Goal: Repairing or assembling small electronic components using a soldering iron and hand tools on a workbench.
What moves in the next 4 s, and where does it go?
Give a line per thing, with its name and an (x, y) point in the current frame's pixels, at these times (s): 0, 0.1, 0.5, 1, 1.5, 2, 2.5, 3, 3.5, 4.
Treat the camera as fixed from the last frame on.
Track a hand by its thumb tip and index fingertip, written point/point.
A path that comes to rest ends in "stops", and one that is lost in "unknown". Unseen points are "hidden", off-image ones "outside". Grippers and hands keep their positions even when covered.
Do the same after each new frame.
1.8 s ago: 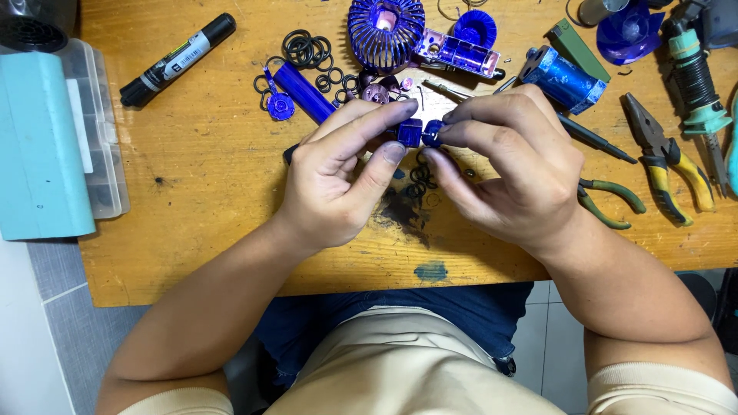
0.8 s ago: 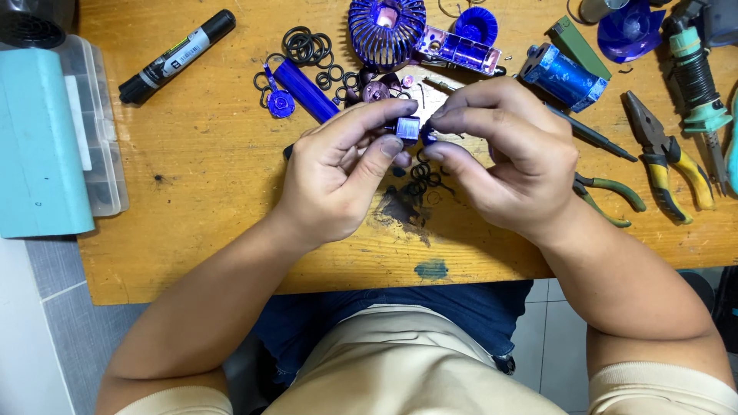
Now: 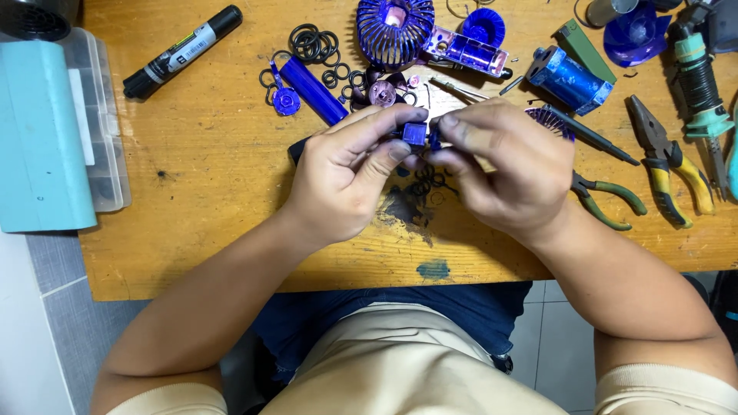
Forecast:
small blue motor: (415, 134) (414, 133) (412, 127) (409, 126) (416, 136) (407, 123) (416, 134) (416, 135) (382, 104) (427, 158)
blue motor end cap: (435, 136) (434, 137) (431, 129) (431, 135) (435, 145) (453, 117) (439, 135) (433, 139) (429, 133) (427, 128)
left hand: (407, 144)/(420, 115) (406, 144)/(420, 115) (405, 137)/(415, 108) (408, 137)/(415, 106) (413, 148)/(420, 117) (403, 135)/(411, 102) (413, 150)/(414, 114) (414, 149)/(415, 113) (373, 113)/(381, 80) (417, 171)/(433, 147)
right hand: (432, 157)/(445, 130) (433, 157)/(445, 132) (425, 146)/(440, 122) (426, 147)/(435, 126) (432, 151)/(436, 120) (455, 136)/(463, 84) (442, 148)/(445, 113) (437, 149)/(438, 121) (428, 137)/(430, 115) (598, 170)/(612, 137)

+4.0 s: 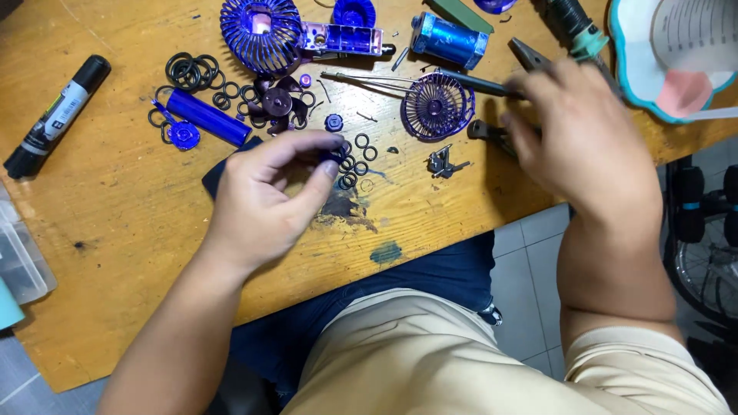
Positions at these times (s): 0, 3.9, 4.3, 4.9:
small blue motor: (336, 153) (297, 124) (263, 163) (282, 166)
blue hexagonal metal holder: (449, 41) hidden (346, 122) (314, 156)
green and black soldering iron: (571, 21) hidden (416, 95) (346, 133)
left hand: (330, 168)/(337, 141) (307, 136)/(296, 105) (283, 169)/(262, 131) (291, 175)/(294, 149)

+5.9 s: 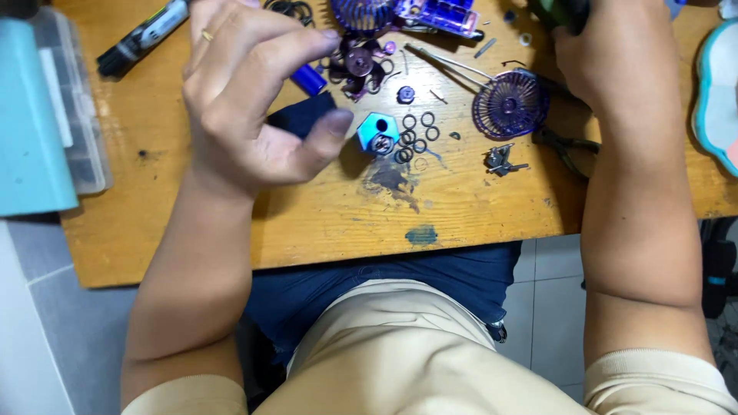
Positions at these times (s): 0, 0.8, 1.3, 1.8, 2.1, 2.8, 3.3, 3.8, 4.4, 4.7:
green and black soldering iron: (540, 81) (623, 82) (610, 41) (600, 63) (596, 102) (574, 140) (570, 132) (564, 132) (555, 141) (558, 142)
olive green lighter: (448, 66) (314, 140) (317, 107) (331, 147) (335, 152) (346, 155) (343, 154) (344, 148) (352, 150) (350, 148)
left hand: (350, 113)/(329, 45) (308, 161)/(345, 134) (355, 96)/(307, 141) (359, 133)/(335, 148) (367, 141)/(306, 170) (369, 144)/(315, 173) (365, 143)/(311, 169) (366, 137)/(313, 169) (372, 138)/(326, 166) (367, 137)/(325, 165)

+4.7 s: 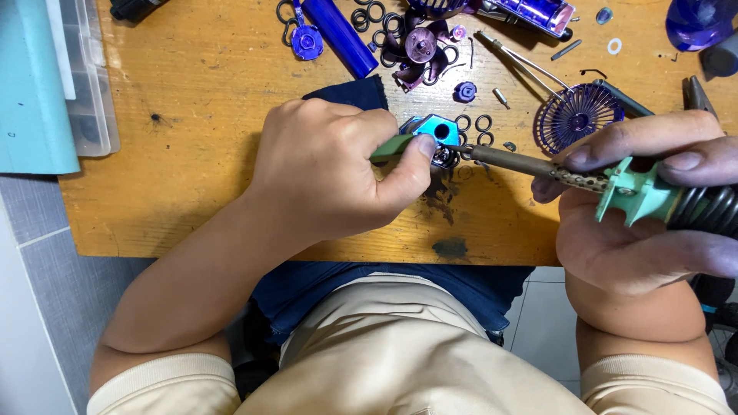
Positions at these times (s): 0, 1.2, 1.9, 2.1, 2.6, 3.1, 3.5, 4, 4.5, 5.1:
small blue motor: (444, 156) (444, 156) (444, 156) (444, 156) (444, 156) (444, 156) (444, 156) (432, 136) stops
green and black soldering iron: (669, 202) (667, 220) (650, 217) (655, 219) (650, 214) (660, 200) (680, 156) (686, 178) (687, 174) (659, 193)
olive green lighter: (391, 148) (393, 152) (393, 152) (393, 154) (392, 156) (393, 160) (395, 163) (390, 159) (383, 153) (386, 153)
left hand: (417, 142)/(363, 166) (412, 147)/(362, 165) (411, 148)/(357, 168) (411, 151)/(357, 172) (410, 151)/(351, 179) (413, 155)/(358, 178) (414, 157)/(358, 178) (411, 156)/(353, 176) (414, 155)/(337, 174) (414, 148)/(351, 172)
right hand: (737, 271)/(680, 158) (732, 290)/(679, 174) (717, 290)/(662, 174) (718, 296)/(669, 175) (717, 287)/(664, 172) (707, 272)/(667, 152) (719, 192)/(678, 121) (727, 229)/(683, 141) (724, 225)/(654, 137) (711, 260)/(669, 153)

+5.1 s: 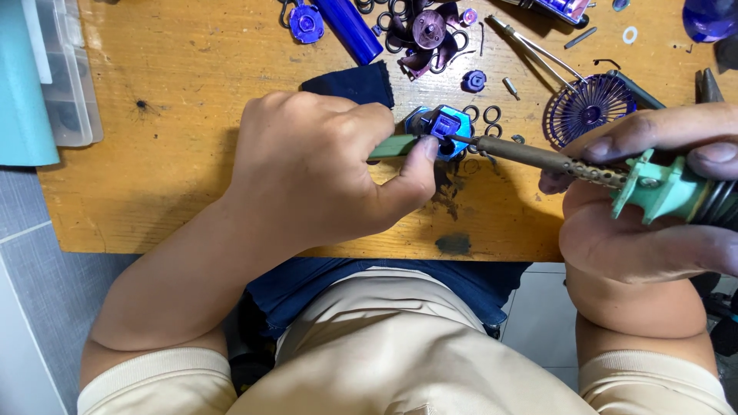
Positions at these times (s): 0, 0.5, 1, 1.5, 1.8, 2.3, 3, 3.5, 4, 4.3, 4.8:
small blue motor: (445, 126) (443, 125) (444, 125) (446, 125) (451, 120) (444, 138) (447, 143) (445, 141) (452, 135) (452, 134) (448, 130)
green and black soldering iron: (688, 196) (691, 198) (691, 195) (678, 198) (680, 198) (697, 200) (690, 211) (668, 237) (681, 221) (692, 192) (693, 195)
olive green lighter: (392, 146) (392, 145) (392, 142) (391, 139) (390, 139) (391, 145) (396, 147) (389, 142) (390, 121) (388, 129) (393, 131)
left hand: (421, 142)/(355, 167) (419, 140)/(363, 159) (417, 135)/(360, 157) (411, 131)/(355, 157) (410, 130)/(354, 159) (413, 136)/(355, 164) (419, 139)/(358, 168) (416, 152)/(344, 162) (382, 146)/(361, 124) (382, 148)/(372, 114) (389, 152)/(375, 114)
right hand: outside/(700, 152) outside/(699, 156) outside/(703, 151) (737, 277)/(690, 145) outside/(692, 148) outside/(691, 161) outside/(691, 174) outside/(693, 193) outside/(689, 178) outside/(696, 150) outside/(697, 155)

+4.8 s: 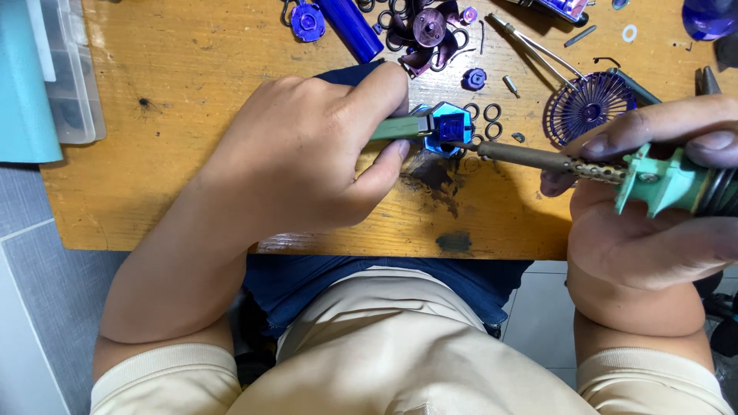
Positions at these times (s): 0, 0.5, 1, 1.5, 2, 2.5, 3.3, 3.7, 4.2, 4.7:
small blue motor: (450, 127) (455, 134) (446, 153) (422, 178) stops
green and black soldering iron: (694, 189) (708, 184) (725, 120) (709, 141) (664, 236) (575, 286) (634, 176) (638, 164) (604, 221) (601, 228)
olive green lighter: (395, 128) (385, 115) (387, 113) (382, 114) (368, 196) (382, 197) (388, 190) stops
left hand: (391, 149)/(377, 111) (383, 135)/(367, 103) (384, 131)/(379, 101) (380, 135)/(378, 114) (396, 209)/(361, 197) (406, 200)/(370, 202) (409, 197)/(374, 192) (410, 198)/(374, 192) (406, 192)/(371, 186) (402, 192)/(367, 187)
right hand: outside/(698, 150) outside/(683, 146) outside/(699, 83) outside/(711, 94) (707, 270)/(670, 208) (575, 307)/(578, 262) (674, 165)/(643, 155) (660, 173)/(644, 134) (586, 225)/(601, 195) (579, 236)/(574, 192)

